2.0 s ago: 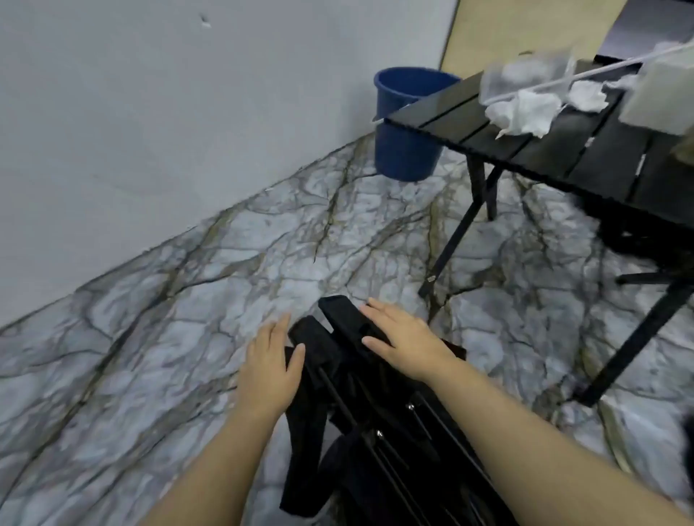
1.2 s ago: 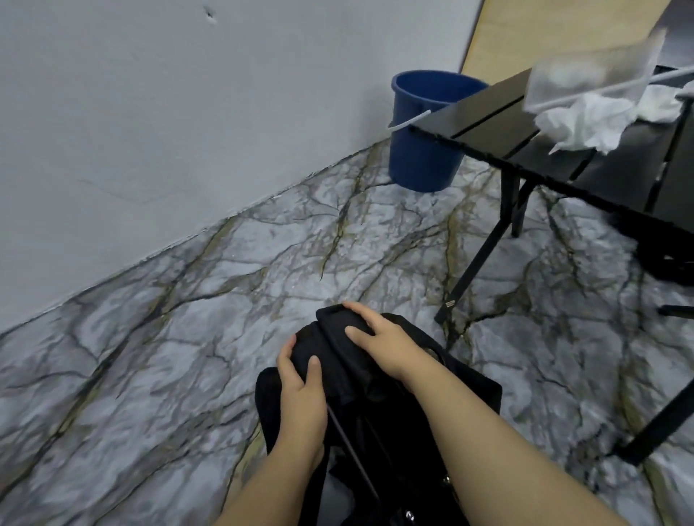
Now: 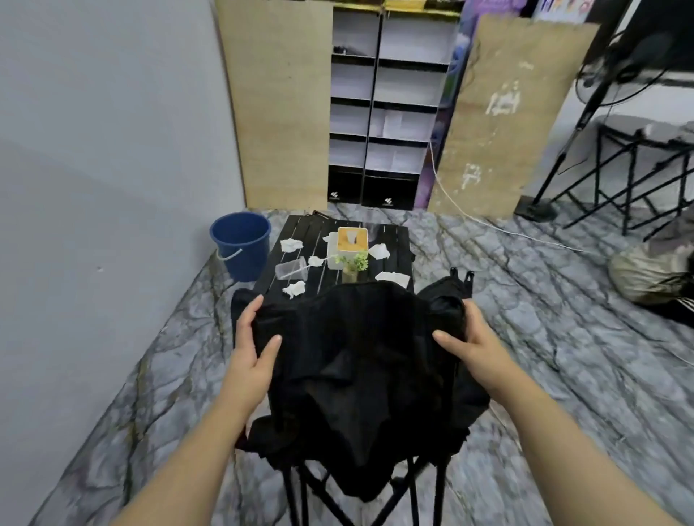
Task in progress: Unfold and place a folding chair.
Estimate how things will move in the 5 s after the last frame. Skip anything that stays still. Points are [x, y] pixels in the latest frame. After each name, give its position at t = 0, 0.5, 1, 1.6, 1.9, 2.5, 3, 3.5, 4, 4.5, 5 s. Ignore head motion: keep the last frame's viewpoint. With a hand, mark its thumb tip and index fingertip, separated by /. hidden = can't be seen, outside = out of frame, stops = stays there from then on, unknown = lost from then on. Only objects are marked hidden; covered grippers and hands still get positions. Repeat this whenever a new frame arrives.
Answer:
black folding camping chair: [360, 390] [306, 419] [302, 431] [268, 469] stops
left hand: [281, 336]/[268, 296] [153, 442]/[138, 437] [129, 474]/[126, 470] [468, 414]/[467, 405] [639, 418]/[626, 392] [665, 296]/[657, 284] [635, 230]/[624, 222] [548, 190]/[532, 187] [528, 196]/[515, 198] [580, 262]/[579, 274] [518, 335]/[517, 350]
right hand: [429, 333]/[434, 306] [414, 467]/[432, 461] [421, 501]/[422, 489] [580, 487]/[579, 468] outside outside [676, 229]/[673, 223] [571, 182]/[560, 177] [524, 180]/[508, 178] [547, 235]/[531, 241] [488, 311]/[475, 318]

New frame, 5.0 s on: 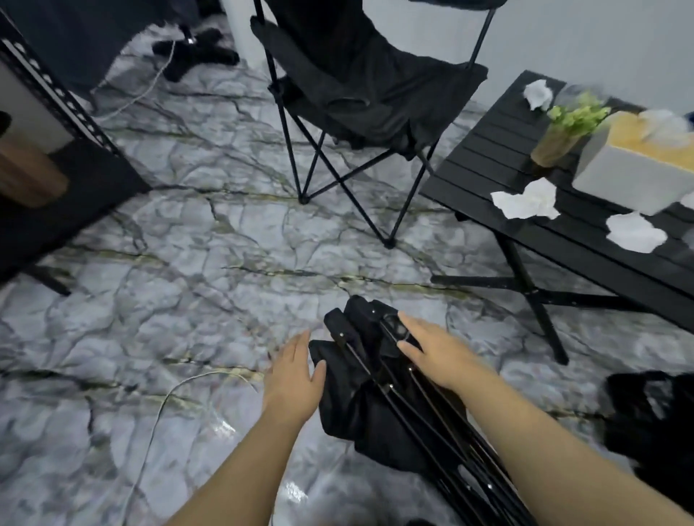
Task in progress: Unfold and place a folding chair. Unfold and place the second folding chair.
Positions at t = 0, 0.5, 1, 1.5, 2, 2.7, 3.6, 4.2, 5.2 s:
black folding camping chair: [407, 418] [368, 362] [377, 361] [396, 376] [503, 443] [505, 497] [344, 524] stops
left hand: [322, 358]/[304, 327] [348, 326]/[327, 310] [344, 332]/[324, 315] [344, 329]/[318, 305] [538, 440]/[533, 310] unknown
right hand: [398, 339]/[398, 308] [358, 308]/[356, 292] [354, 315]/[350, 301] [372, 303]/[362, 281] outside unknown

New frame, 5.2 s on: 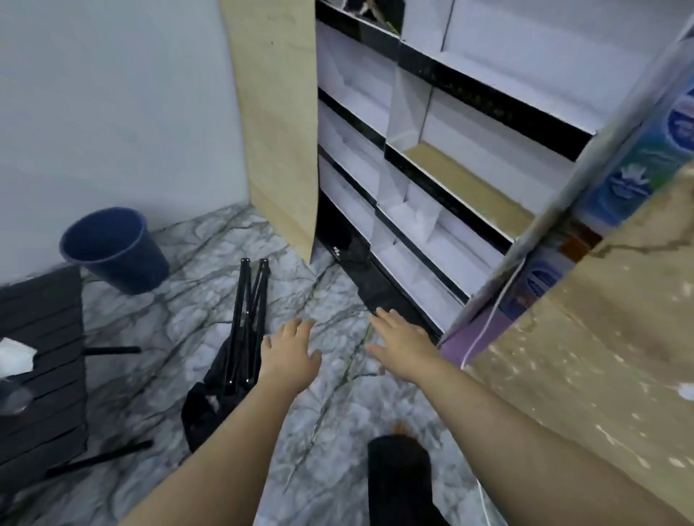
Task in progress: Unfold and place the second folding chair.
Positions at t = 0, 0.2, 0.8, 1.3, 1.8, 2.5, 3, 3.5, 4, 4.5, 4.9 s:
black folding camping chair: [233, 363] [233, 363] [233, 363] [233, 363] [233, 363] [227, 417] [227, 417] [207, 394] [175, 311] [170, 240] [191, 262]
left hand: [319, 345]/[310, 316] [294, 287]/[279, 268] [130, 338]/[92, 346] [163, 423]/[138, 456] [216, 456]/[214, 482] [237, 440]/[236, 451] [238, 445]/[232, 460] [198, 428]/[188, 439] [145, 332]/[118, 329] [143, 263]/[102, 233] [207, 281]/[195, 255]
right hand: [365, 340]/[368, 310] [334, 273]/[329, 251] [161, 289]/[134, 287] [155, 378]/[129, 395] [197, 445]/[183, 463] [212, 454]/[213, 463] [208, 454]/[209, 462] [176, 430]/[161, 448] [116, 296]/[91, 301] [133, 147]/[121, 133] [189, 166]/[181, 152]

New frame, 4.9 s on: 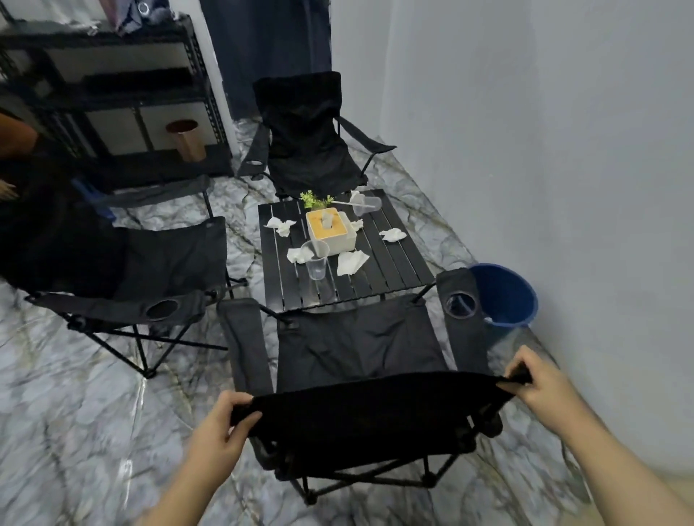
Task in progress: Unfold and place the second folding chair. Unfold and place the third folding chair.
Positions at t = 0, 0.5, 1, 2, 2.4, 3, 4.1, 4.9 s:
black folding camping chair: [367, 390] [371, 408] [292, 330] stops
left hand: [254, 417]/[259, 406] [261, 484]/[257, 475] [271, 421]/[280, 406] [321, 368]/[306, 340] [250, 363]/[235, 337] outside outside outside
right hand: [502, 389]/[513, 378] [529, 443]/[545, 435] [513, 403]/[499, 375] [512, 328]/[509, 316] [395, 336]/[391, 316] outside outside outside

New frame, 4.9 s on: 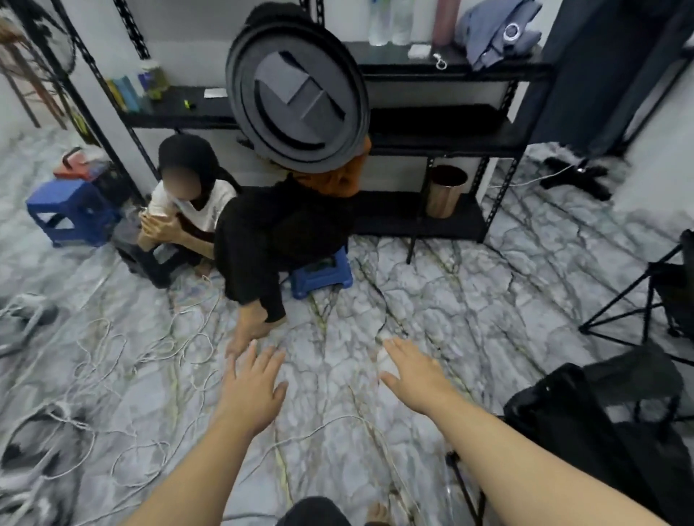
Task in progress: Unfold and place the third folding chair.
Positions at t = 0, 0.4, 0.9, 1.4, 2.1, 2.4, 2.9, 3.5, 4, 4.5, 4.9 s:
left hand: [285, 376]/[281, 346] [361, 308]/[365, 285] [543, 335]/[569, 320] [642, 405]/[647, 403] outside outside outside [487, 210]/[491, 202] [542, 175]/[546, 169] [631, 143]/[636, 137] outside
right hand: [380, 369]/[384, 336] [423, 330]/[437, 305] [588, 434]/[646, 452] outside outside outside outside [550, 254]/[573, 251] [589, 207]/[609, 205] [675, 167]/outside outside

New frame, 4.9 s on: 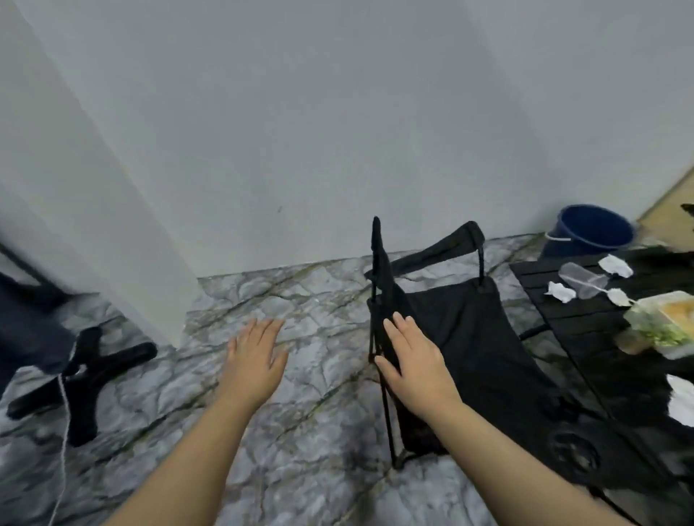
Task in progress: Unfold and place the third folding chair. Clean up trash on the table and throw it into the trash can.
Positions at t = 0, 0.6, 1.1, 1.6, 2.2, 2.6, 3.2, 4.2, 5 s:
left hand: [285, 342]/[278, 317] [383, 223]/[389, 216] [398, 223]/[411, 231] [446, 239]/[457, 241] [429, 224]/[437, 228] [341, 196]/[348, 198] [359, 161]/[366, 153] [531, 134]/[543, 136] [632, 235]/[649, 239]
right hand: [376, 352]/[387, 316] [427, 317]/[458, 319] [447, 356]/[468, 369] [510, 384]/[528, 402] [471, 305]/[494, 314] [380, 216]/[393, 207] [376, 174]/[388, 168] [541, 160]/[561, 160] [631, 268]/[644, 273]

